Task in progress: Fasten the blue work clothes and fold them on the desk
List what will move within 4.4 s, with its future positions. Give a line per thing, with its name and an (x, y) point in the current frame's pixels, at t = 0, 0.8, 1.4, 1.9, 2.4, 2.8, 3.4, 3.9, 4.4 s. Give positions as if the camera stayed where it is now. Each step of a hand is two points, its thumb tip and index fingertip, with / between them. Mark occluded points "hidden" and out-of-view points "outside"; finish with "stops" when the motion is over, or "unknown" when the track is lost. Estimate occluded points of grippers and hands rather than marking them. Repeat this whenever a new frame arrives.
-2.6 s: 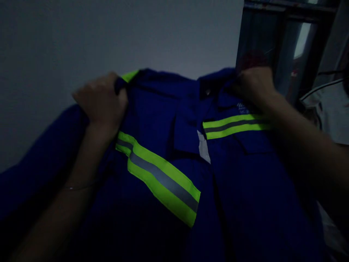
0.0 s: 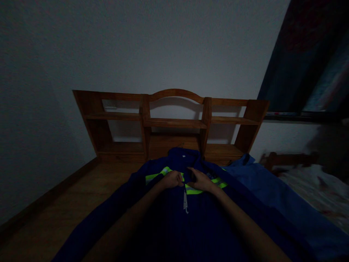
left hand: (183, 186)/(182, 182) (186, 181)/(184, 179) (181, 180)/(180, 179) (182, 178)/(180, 179) (185, 177)/(183, 176) (187, 177)/(186, 178) (188, 177)/(187, 179) (186, 180)/(186, 178) (186, 180)/(186, 177)
right hand: (190, 184)/(188, 167) (193, 172)/(190, 162) (191, 190)/(189, 185) (191, 186)/(187, 185) (192, 179)/(188, 176) (193, 179)/(189, 177) (190, 181)/(190, 178) (190, 182)/(189, 179) (191, 177)/(191, 180)

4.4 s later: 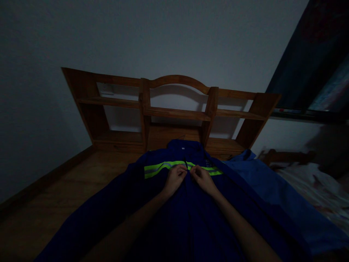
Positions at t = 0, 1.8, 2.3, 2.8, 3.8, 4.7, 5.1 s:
blue work jacket with reflective stripes: (187, 202) (173, 197) (172, 217) (172, 237) (173, 209) (174, 198) (176, 201)
left hand: (187, 173)/(187, 170) (122, 152)/(113, 141) outside/(143, 241) outside/(182, 261) (167, 177)/(168, 166) (175, 189)/(172, 185) (179, 178)/(175, 176)
right hand: (192, 170)/(192, 173) (238, 151)/(237, 137) (182, 254)/(186, 224) (197, 223)/(191, 214) (187, 183)/(188, 171) (187, 191)/(177, 192) (185, 182)/(180, 180)

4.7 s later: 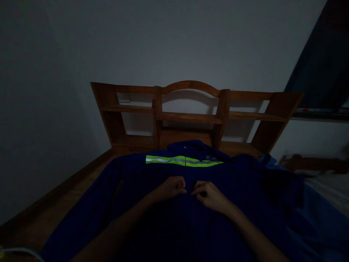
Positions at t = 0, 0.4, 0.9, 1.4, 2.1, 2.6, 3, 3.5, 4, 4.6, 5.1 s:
blue work jacket with reflective stripes: (187, 202) (188, 206) (187, 207) (186, 207) (186, 208) stops
left hand: (187, 193)/(184, 189) (191, 182)/(187, 180) (188, 188)/(188, 186) (190, 186)/(187, 185) (188, 188)/(186, 182) (188, 189)/(187, 183) (191, 194)/(190, 185) (189, 189)/(189, 185) stops
right hand: (199, 196)/(190, 196) (197, 187)/(192, 184) (194, 186)/(192, 185) (192, 188)/(191, 187) (193, 186)/(192, 187) (193, 185)/(193, 187) (193, 186)/(192, 187) (193, 186)/(192, 188) (193, 190)/(192, 188) stops

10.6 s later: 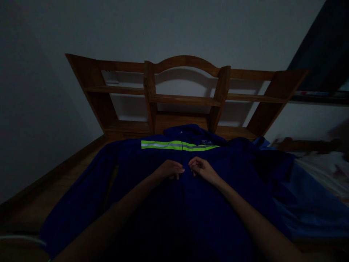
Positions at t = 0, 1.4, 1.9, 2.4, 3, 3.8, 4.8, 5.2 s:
blue work jacket with reflective stripes: (184, 189) (185, 190) (184, 190) (185, 190) (184, 198) (177, 227) (169, 230) (172, 214)
left hand: (185, 170)/(182, 169) (187, 173)/(180, 174) (187, 174)/(181, 173) (187, 172)/(183, 172) (187, 172)/(182, 174) (184, 210)/(186, 212) (181, 223)/(186, 221) (181, 219)/(184, 217)
right hand: (192, 166)/(190, 165) (199, 160)/(197, 157) (199, 160)/(197, 157) (199, 160)/(197, 157) (200, 195)/(193, 197) (199, 249)/(188, 232) (195, 239)/(190, 226) (189, 223)/(187, 221)

